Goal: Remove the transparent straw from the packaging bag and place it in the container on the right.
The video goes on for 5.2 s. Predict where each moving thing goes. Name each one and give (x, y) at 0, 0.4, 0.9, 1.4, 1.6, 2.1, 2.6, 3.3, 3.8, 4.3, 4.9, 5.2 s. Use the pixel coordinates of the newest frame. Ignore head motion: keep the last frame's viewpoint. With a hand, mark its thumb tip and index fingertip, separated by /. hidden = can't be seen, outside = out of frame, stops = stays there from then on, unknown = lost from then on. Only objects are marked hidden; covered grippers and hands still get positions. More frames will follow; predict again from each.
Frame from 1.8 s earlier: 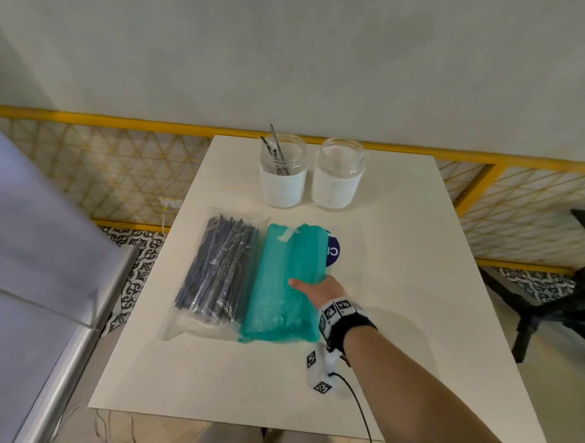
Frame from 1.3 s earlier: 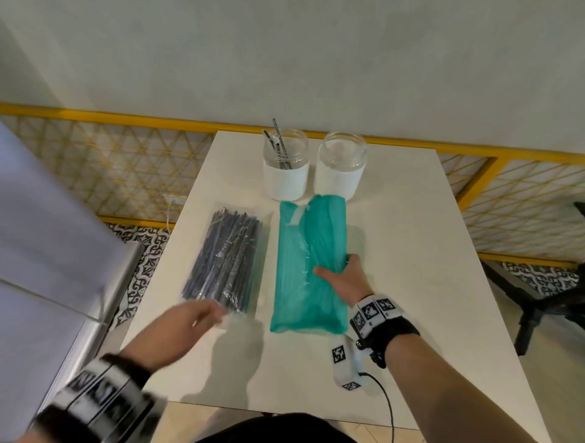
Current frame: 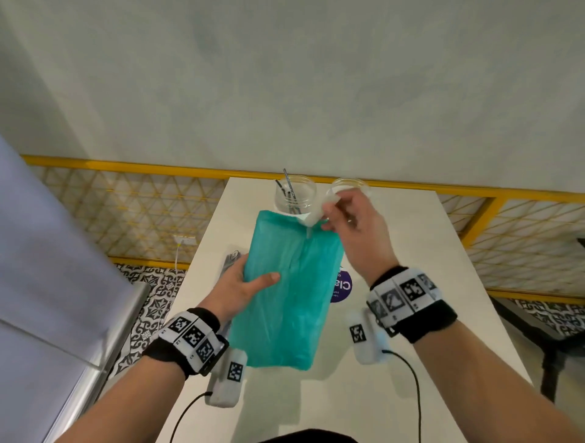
teal plastic bag: (289, 289) (297, 286) (302, 304) (306, 305) (308, 300) (314, 299) (312, 304) (308, 335) (303, 325) (303, 332) (301, 340) (301, 341)
single transparent straw: (315, 215) (332, 202) hidden hidden hidden hidden hidden hidden hidden hidden hidden hidden
left hand: (278, 273)/(273, 257) (277, 306)/(278, 271) (296, 290)/(279, 252) (289, 240)/(278, 254) (277, 237)/(271, 230) (298, 231)/(303, 224) (288, 251)/(304, 218) (270, 320)/(289, 284) (292, 277)/(299, 285) (303, 344)/(301, 303) (268, 290)/(272, 285) (269, 292)/(300, 266)
right hand: (324, 205)/(329, 204) (347, 186)/(350, 188) (313, 250)/(315, 245) (313, 275)/(327, 262) (341, 252)/(342, 256) (355, 238)/(330, 229) (327, 233)/(324, 265) (351, 306)/(326, 292) (328, 325)/(315, 292) (325, 337)/(327, 294) (341, 299)/(341, 295) (339, 284)/(319, 272)

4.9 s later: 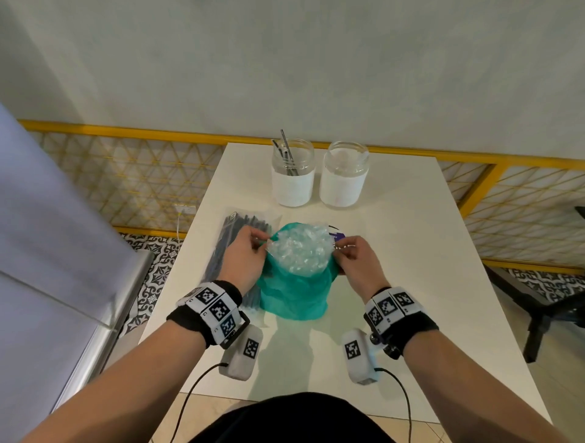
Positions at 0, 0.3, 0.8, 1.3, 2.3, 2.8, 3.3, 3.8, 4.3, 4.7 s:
teal plastic bag: (295, 288) (296, 288) (296, 298) (296, 285) (299, 258) (319, 285) (321, 290) (311, 294) stops
glass jar with white label: (344, 174) (344, 174) (344, 174) (344, 174) (349, 191) (399, 249) (408, 260) stops
single transparent straw: hidden hidden hidden hidden hidden (398, 253) (410, 233) (398, 229) (385, 225) (385, 225)
left hand: (264, 242)/(268, 237) (265, 244)/(295, 219) (269, 273)/(280, 239) (306, 284)/(293, 238) (296, 255)/(280, 229) (317, 276)/(303, 246) (319, 281)/(303, 252) (303, 292)/(296, 259) (309, 302)/(302, 260) (312, 272)/(296, 250)
right hand: (334, 252)/(334, 247) (332, 237)/(313, 225) (332, 269)/(323, 248) (327, 264)/(313, 240) (358, 188)/(361, 189) (404, 257)/(405, 256) (418, 221)/(413, 222) (377, 222)/(378, 193) (309, 268)/(324, 234) (318, 260)/(325, 242)

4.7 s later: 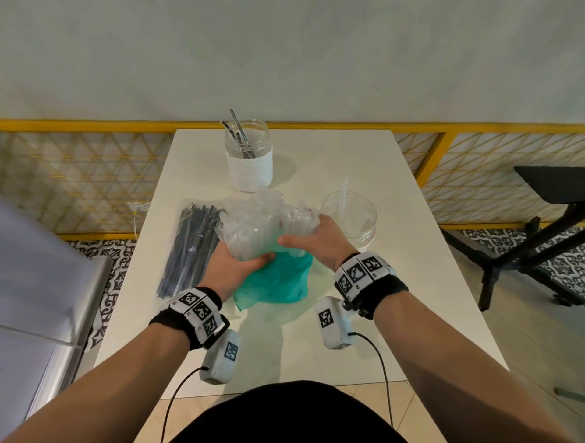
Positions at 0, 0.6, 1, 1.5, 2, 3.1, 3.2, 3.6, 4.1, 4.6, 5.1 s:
teal plastic bag: (276, 279) (286, 270) (284, 273) (281, 276) (278, 280) (291, 277) (290, 279) (287, 276) (291, 273) (293, 271) (285, 272)
bunch of transparent straws: (298, 224) (370, 156) (366, 195) (356, 198) (356, 198) (356, 198) (356, 198) hidden hidden hidden hidden
bunch of transparent straws: hidden hidden hidden hidden hidden (318, 217) (317, 226) (338, 202) (398, 156) (366, 198) hidden
left hand: (275, 256)/(258, 235) (286, 250)/(262, 225) (284, 256)/(262, 233) (276, 260)/(260, 238) (277, 264)/(268, 241) (292, 254)/(272, 230) (291, 254)/(270, 231) (286, 254)/(268, 231) (293, 255)/(272, 233) (287, 257)/(271, 237) (277, 262)/(265, 241)
right hand: (280, 243)/(285, 223) (347, 135)/(349, 125) (348, 186)/(372, 177) (346, 188)/(380, 158) (277, 258)/(280, 212) (297, 225)/(300, 219) (296, 235)/(300, 223) (321, 190)/(318, 186) (384, 135)/(388, 126) (352, 197)/(390, 183) (355, 194)/(354, 171)

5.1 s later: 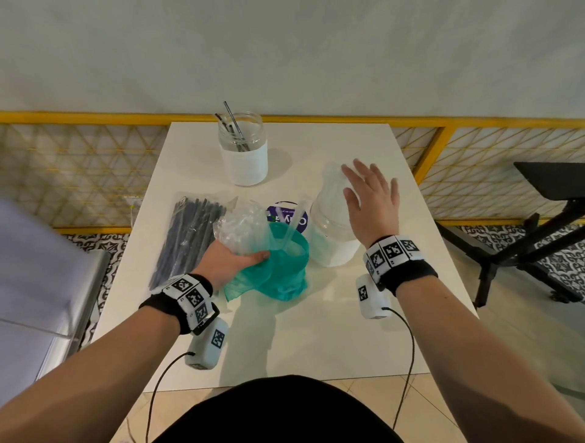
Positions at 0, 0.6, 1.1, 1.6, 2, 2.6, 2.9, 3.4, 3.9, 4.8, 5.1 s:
teal plastic bag: (277, 267) (271, 279) (281, 270) (283, 259) (282, 259) (282, 260) (279, 258) (253, 243) (252, 253) (246, 266) (246, 269)
bunch of transparent straws: hidden hidden (307, 209) (364, 152) (353, 154) (351, 187) hidden hidden hidden hidden hidden
bunch of transparent straws: hidden hidden (256, 228) (255, 218) (252, 220) (250, 220) (243, 219) (218, 210) (220, 219) (209, 229) (219, 229)
left hand: (268, 256)/(257, 235) (273, 259)/(261, 228) (278, 252)/(270, 233) (279, 242)/(262, 232) (277, 244)/(261, 235) (276, 245)/(262, 234) (270, 242)/(257, 234) (249, 228)/(227, 215) (249, 242)/(233, 223) (239, 259)/(229, 235) (245, 260)/(236, 234)
right hand: (347, 188)/(347, 164) (261, 254)/(267, 204) (287, 210)/(288, 207) (345, 139)/(343, 126) (316, 157)/(319, 147) (334, 186)/(368, 161) (334, 180)/(351, 141) (293, 210)/(288, 207) (310, 281)/(306, 271) (283, 208)/(293, 186) (263, 221)/(277, 187)

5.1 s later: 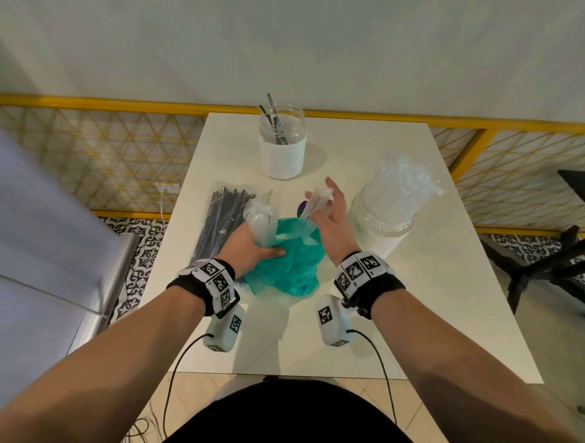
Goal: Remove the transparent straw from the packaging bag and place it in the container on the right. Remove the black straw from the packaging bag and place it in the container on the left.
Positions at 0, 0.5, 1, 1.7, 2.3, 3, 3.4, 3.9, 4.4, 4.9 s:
teal plastic bag: (288, 261) (293, 276) (296, 258) (279, 238) (279, 238) (279, 238) (279, 238) (279, 238) (295, 259) (355, 284)
bunch of transparent straws: (261, 219) (295, 213) (412, 143) (464, 128) (420, 170) hidden hidden hidden hidden hidden
left hand: (286, 252)/(277, 225) (305, 262)/(288, 229) (291, 242)/(284, 221) (380, 217)/(370, 210) (386, 218)/(370, 209) (386, 220)/(368, 207) (390, 223)/(375, 215) (409, 220)/(393, 213) (310, 264)/(282, 218) (356, 274)/(355, 257)
right hand: (309, 214)/(323, 181) (272, 228)/(280, 216) (383, 112)/(403, 110) (442, 103)/(448, 108) (400, 169)/(437, 149) (390, 169)/(403, 150) (393, 207)/(399, 171) (427, 215)/(424, 180) (376, 253)/(364, 255) (340, 310)/(356, 257)

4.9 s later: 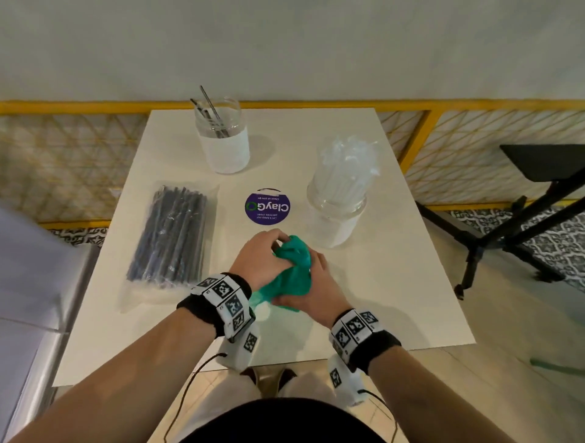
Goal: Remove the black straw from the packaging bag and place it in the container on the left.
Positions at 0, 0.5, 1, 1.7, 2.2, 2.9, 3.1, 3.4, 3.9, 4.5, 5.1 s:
teal plastic bag: (289, 271) (381, 263) (367, 260) (348, 256) stops
clear bag of black straws: (170, 238) (170, 238) (170, 238) (170, 238) (170, 238) (170, 238) (170, 238) (170, 238) (170, 238) (173, 237) (154, 227)
glass jar with white label: (223, 136) (223, 136) (223, 136) hidden hidden (218, 217) stops
few loose black straws: (211, 115) (211, 115) (211, 115) hidden hidden (238, 209) hidden hidden hidden (245, 199) (245, 199)
left hand: (292, 261)/(291, 244) (284, 290)/(288, 282) unknown
right hand: (277, 298)/(292, 245) (372, 278)/(389, 261) unknown

